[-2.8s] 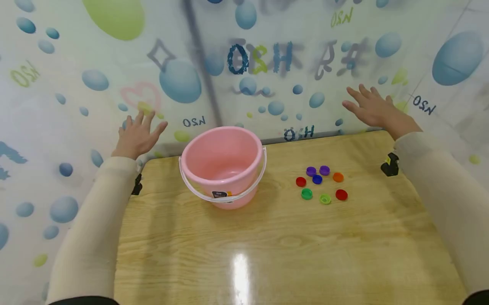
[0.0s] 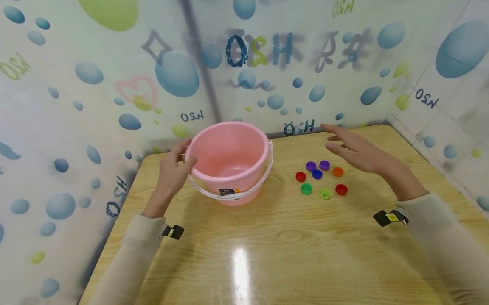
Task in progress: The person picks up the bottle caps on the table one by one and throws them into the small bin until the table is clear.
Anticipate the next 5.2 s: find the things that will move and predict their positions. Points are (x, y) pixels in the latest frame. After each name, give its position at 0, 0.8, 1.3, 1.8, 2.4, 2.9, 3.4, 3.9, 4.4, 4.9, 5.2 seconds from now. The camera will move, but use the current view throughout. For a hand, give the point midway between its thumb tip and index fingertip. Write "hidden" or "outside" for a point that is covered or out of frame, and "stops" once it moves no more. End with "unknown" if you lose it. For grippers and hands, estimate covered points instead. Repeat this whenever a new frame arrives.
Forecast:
pink plastic bucket: (231, 163) (241, 164) stops
orange bottle cap: (338, 172) (338, 172) (338, 172) (338, 172) (338, 172) (338, 172) (338, 170) (338, 171) (339, 169) (344, 166) (344, 162)
left hand: (189, 147) (207, 161) (202, 152) stops
right hand: (319, 135) (327, 150) (337, 142) (341, 145) (337, 158) (336, 164) (333, 169) (332, 172) (333, 171) (338, 168) (339, 164)

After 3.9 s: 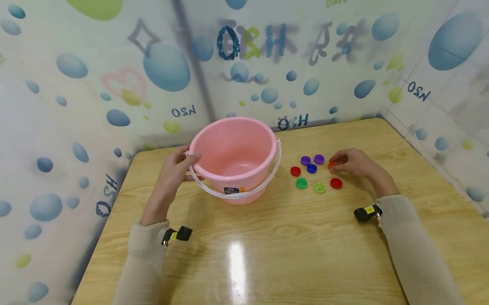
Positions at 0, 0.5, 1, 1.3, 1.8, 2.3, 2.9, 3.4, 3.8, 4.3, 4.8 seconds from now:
orange bottle cap: (332, 165) (334, 164) (338, 160) (338, 157) (339, 154) (337, 150) (333, 142) (326, 131) (319, 124) (299, 124) (285, 120)
right hand: (326, 166) (328, 166) (332, 163) (333, 158) (333, 156) (331, 151) (329, 145) (322, 136) (313, 129) (293, 127) (279, 123)

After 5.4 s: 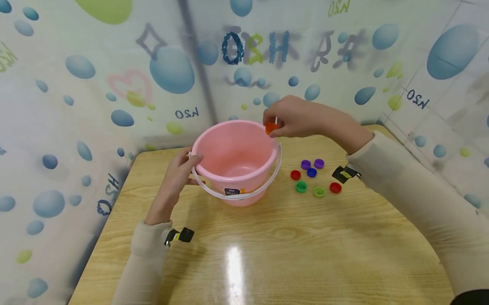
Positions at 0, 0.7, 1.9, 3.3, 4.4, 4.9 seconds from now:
orange bottle cap: (271, 128) (248, 137) (240, 143) (242, 143) hidden hidden
right hand: (264, 133) (242, 142) (234, 148) (237, 148) (243, 152) (263, 151)

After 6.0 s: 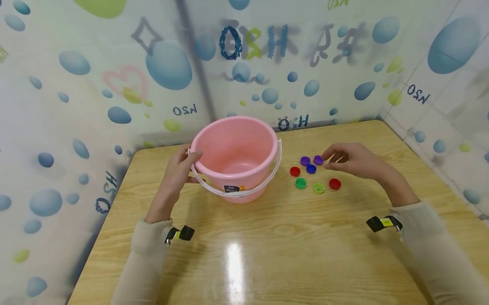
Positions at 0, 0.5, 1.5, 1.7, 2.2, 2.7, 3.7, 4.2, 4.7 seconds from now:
red bottle cap: (335, 184) (335, 184) (333, 185) (333, 185) (334, 185) (334, 185) (334, 178) (334, 174) (331, 165)
right hand: (320, 165) (323, 172) (328, 182) (329, 183) (332, 186) (331, 185) (331, 179) (331, 176) (327, 167)

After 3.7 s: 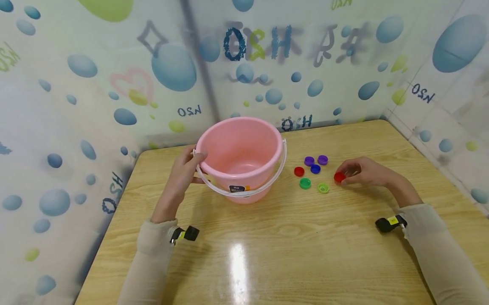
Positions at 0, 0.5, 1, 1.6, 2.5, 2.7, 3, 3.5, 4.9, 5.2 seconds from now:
red bottle cap: (339, 177) (339, 174) (336, 164) (325, 151) (304, 129) (300, 123) (291, 124) (278, 120) (240, 122) (235, 124)
right hand: (335, 179) (335, 175) (332, 167) (322, 154) (302, 132) (297, 127) (288, 126) (275, 123) (239, 124) (235, 126)

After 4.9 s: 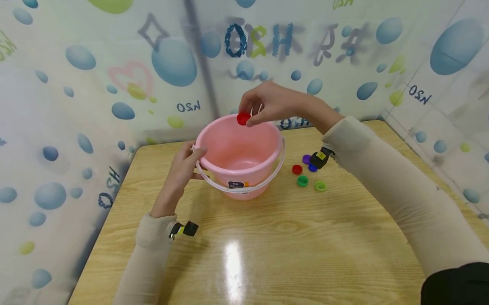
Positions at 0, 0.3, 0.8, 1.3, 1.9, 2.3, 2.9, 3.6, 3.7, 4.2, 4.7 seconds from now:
red bottle cap: (243, 119) (239, 120) (235, 119) (234, 118) (236, 117) (254, 163) stops
right hand: (240, 121) (236, 123) (232, 123) (231, 122) (233, 121) (235, 119) (237, 122) (256, 127) (261, 127) (283, 129) (301, 141)

